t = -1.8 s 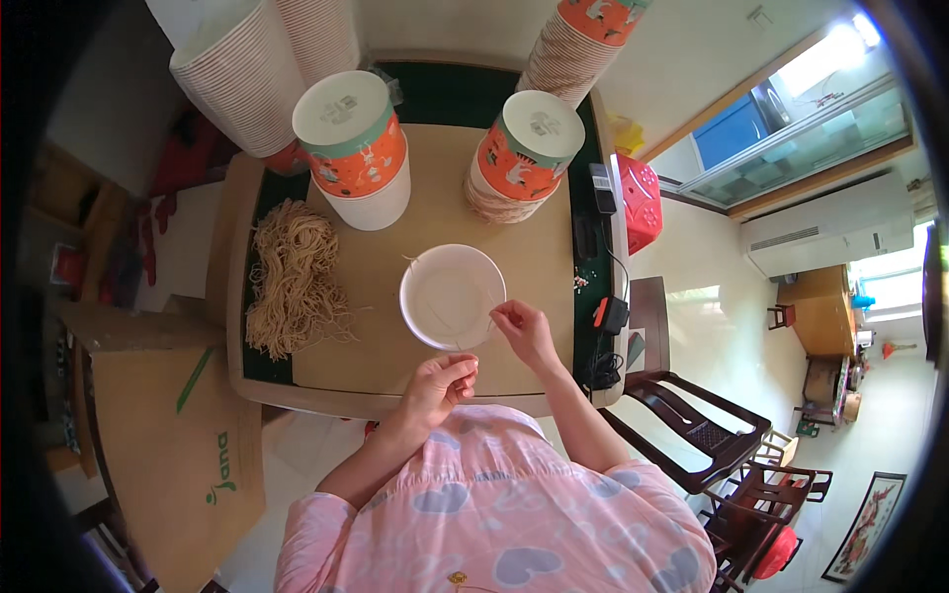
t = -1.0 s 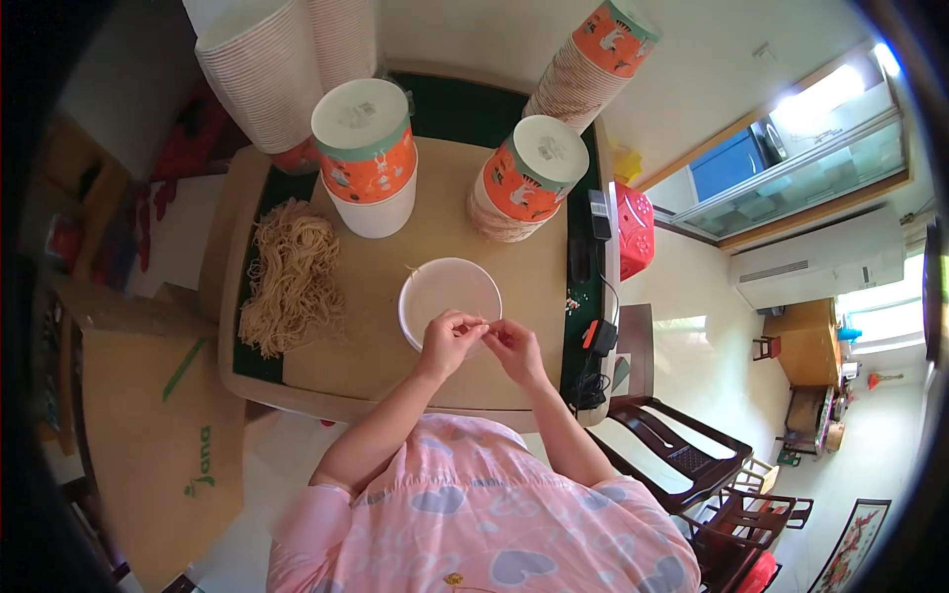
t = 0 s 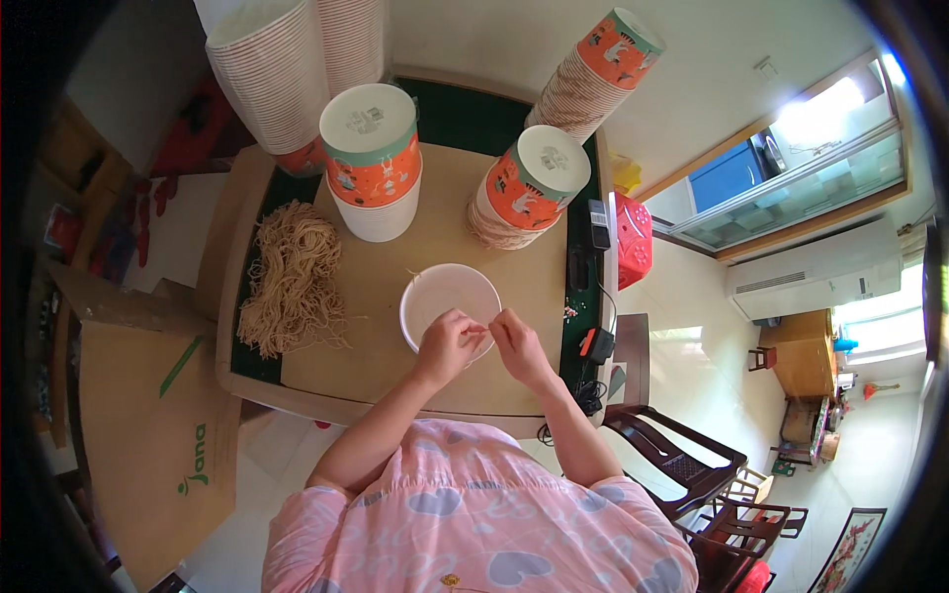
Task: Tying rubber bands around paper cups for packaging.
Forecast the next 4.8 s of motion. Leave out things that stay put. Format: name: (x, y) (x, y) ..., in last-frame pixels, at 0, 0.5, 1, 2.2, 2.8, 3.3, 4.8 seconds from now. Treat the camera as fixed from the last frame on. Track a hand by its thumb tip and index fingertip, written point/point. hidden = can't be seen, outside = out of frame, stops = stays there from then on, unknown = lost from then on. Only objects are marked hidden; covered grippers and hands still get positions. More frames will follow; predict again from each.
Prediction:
orange printed paper cup: (449, 311) (451, 315) (452, 316) (435, 322) stops
piece of tan twine: (485, 329) (466, 354) (477, 340) (474, 336) (471, 336) (472, 333) (458, 335)
left hand: (481, 337)/(476, 329) (461, 335)/(456, 330) (471, 349)/(468, 346) (469, 332)/(474, 338) (467, 337)/(471, 337) (466, 333)/(470, 333) (456, 333)/(455, 325)
right hand: (495, 325)/(500, 332) (485, 340)/(487, 338) (486, 339)/(487, 337) (482, 341)/(482, 334) (477, 340)/(478, 335) (478, 336)/(479, 333) (467, 340)/(468, 334)

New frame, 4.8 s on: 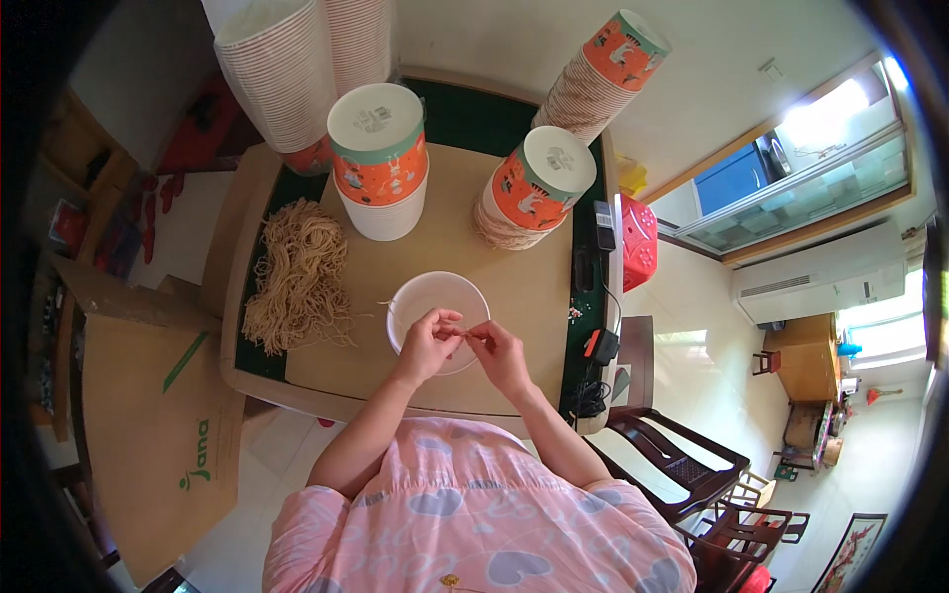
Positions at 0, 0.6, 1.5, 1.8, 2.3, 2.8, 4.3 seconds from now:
orange printed paper cup: (437, 320) (434, 320) (434, 319) (434, 319) (438, 322) (435, 322) (441, 346)
piece of tan twine: (463, 334) (463, 335) (462, 334) (464, 335) (461, 335) (462, 335) (385, 338)
left hand: (460, 332)/(460, 324) (456, 321)/(458, 332) (456, 332)/(459, 335) (456, 332)/(458, 334) (456, 331)/(457, 334) (456, 331)/(453, 330) (403, 302)/(403, 303)
right hand: (472, 339)/(473, 333) (472, 338)/(476, 335) (471, 340)/(472, 335) (470, 339)/(473, 335) (469, 341)/(469, 336) (470, 339)/(471, 336) (477, 304)/(475, 302)

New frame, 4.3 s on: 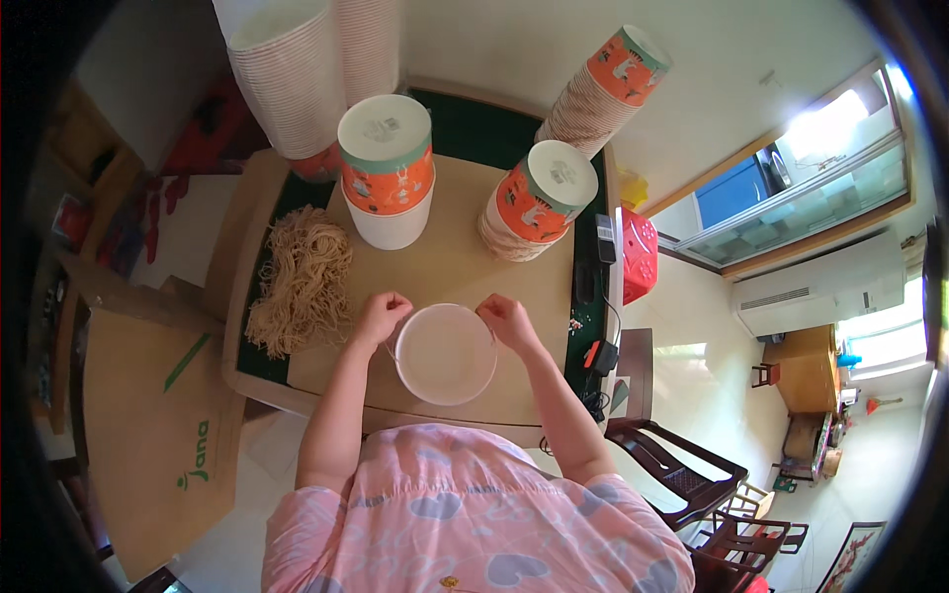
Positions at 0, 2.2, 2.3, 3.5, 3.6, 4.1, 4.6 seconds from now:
orange printed paper cup: (445, 354) (551, 190) stops
orange printed paper cup: (387, 153) (394, 166) (394, 165) (407, 256) (435, 267) (446, 326) (447, 326)
left hand: (409, 309)/(409, 310) (343, 203)/(341, 204) (342, 204)/(341, 206) (338, 254)/(338, 248) (339, 294)/(338, 291) (341, 342)/(337, 343) (336, 326)/(333, 326)
right hand: (482, 314)/(480, 312) (448, 189)/(448, 189) (446, 190)/(446, 190) (492, 279)/(487, 267) (490, 330)/(488, 317) (485, 373)/(483, 361) (476, 386)/(472, 378)

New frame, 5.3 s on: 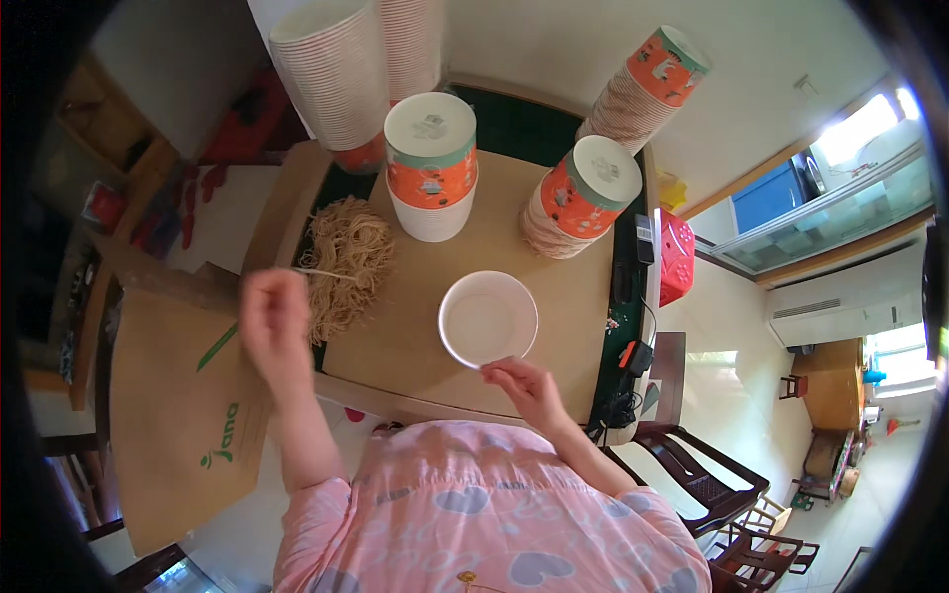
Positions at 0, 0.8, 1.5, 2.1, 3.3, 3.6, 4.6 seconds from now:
orange printed paper cup: (488, 320) (487, 314) (498, 300) (474, 307) (470, 313) (471, 315) (486, 320)
piece of tan twine: (323, 274) (411, 358) (466, 374) (516, 387) stops
left hand: (298, 289)/(299, 289) (420, 409)/(417, 412) (463, 332)/(464, 328) (473, 335)/(477, 326) (482, 339)/(488, 321) (491, 344)/(495, 324) (524, 341)/(522, 342)
right hand: (493, 375)/(482, 372) (372, 288)/(370, 316) (526, 372)/(519, 383) (500, 339)/(494, 352) (503, 344)/(500, 356) (505, 342)/(497, 350) (533, 348)/(526, 354)

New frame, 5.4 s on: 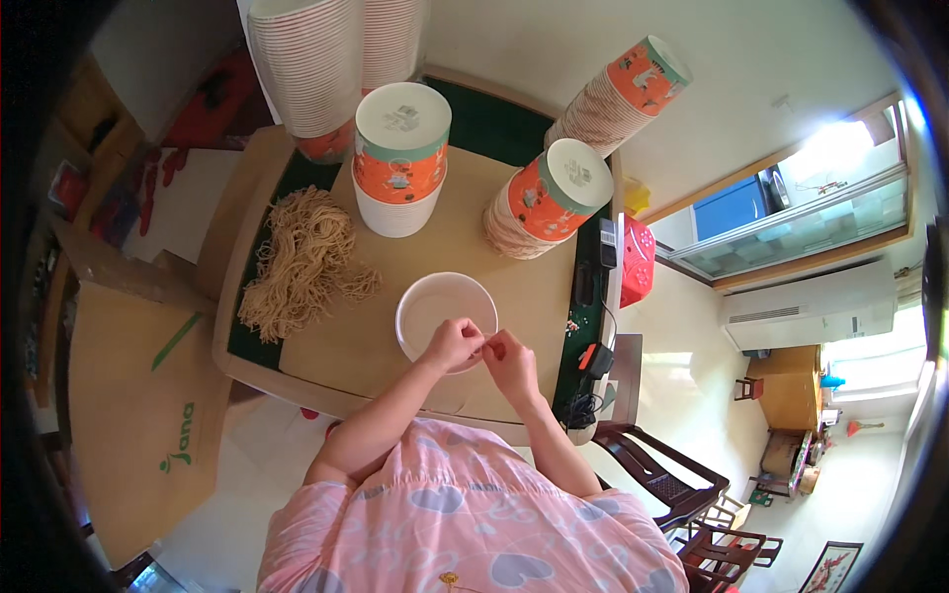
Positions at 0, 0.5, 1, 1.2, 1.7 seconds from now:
right hand: (490, 347)/(494, 345) (493, 340)/(493, 340) (502, 336)/(503, 322) (502, 340)/(502, 334) (490, 347)/(496, 347)

